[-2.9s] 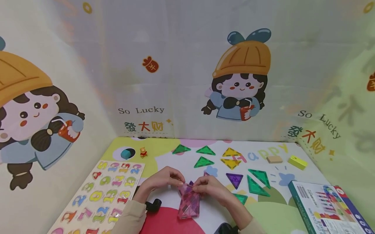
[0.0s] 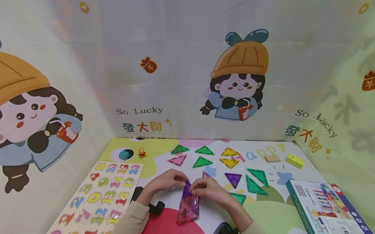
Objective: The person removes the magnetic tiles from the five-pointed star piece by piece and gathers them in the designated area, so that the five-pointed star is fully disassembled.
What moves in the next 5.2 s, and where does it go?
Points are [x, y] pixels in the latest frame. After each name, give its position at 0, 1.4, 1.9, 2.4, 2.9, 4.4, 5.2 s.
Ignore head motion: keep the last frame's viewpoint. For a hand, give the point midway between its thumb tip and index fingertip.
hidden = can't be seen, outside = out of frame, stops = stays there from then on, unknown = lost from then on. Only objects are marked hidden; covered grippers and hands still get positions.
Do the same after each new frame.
purple triangular magnetic tile: [187, 190] [181, 178] stops
pink triangular magnetic tile: [189, 205] [187, 205] [186, 205] [186, 205] [186, 205] [158, 175] [157, 175]
left hand: [186, 185] [176, 175] [179, 186] [186, 209] [186, 209] [160, 179] [176, 189]
right hand: [190, 194] [192, 199] [190, 204] [190, 204] [190, 203] [191, 206] [193, 199]

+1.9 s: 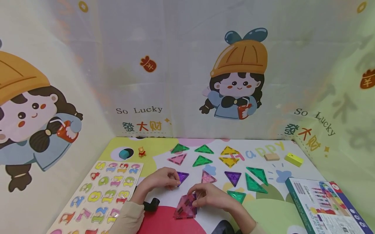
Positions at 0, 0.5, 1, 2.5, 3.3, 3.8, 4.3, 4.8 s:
pink triangular magnetic tile: [186, 203] [186, 203] [186, 203] [158, 174] stops
pink triangular magnetic tile: [185, 213] [185, 214] [185, 215] [186, 217] [188, 207] [191, 198] [184, 192] [164, 188]
purple triangular magnetic tile: [190, 207] [190, 206] [191, 207] [190, 209] [191, 203] [192, 196] stops
left hand: [179, 185] [186, 207] [186, 207] [160, 178] [176, 188] [184, 203] [177, 196] [156, 192]
right hand: [190, 202] [190, 202] [190, 202] [191, 204] [193, 197] [195, 192] [197, 191] [198, 190]

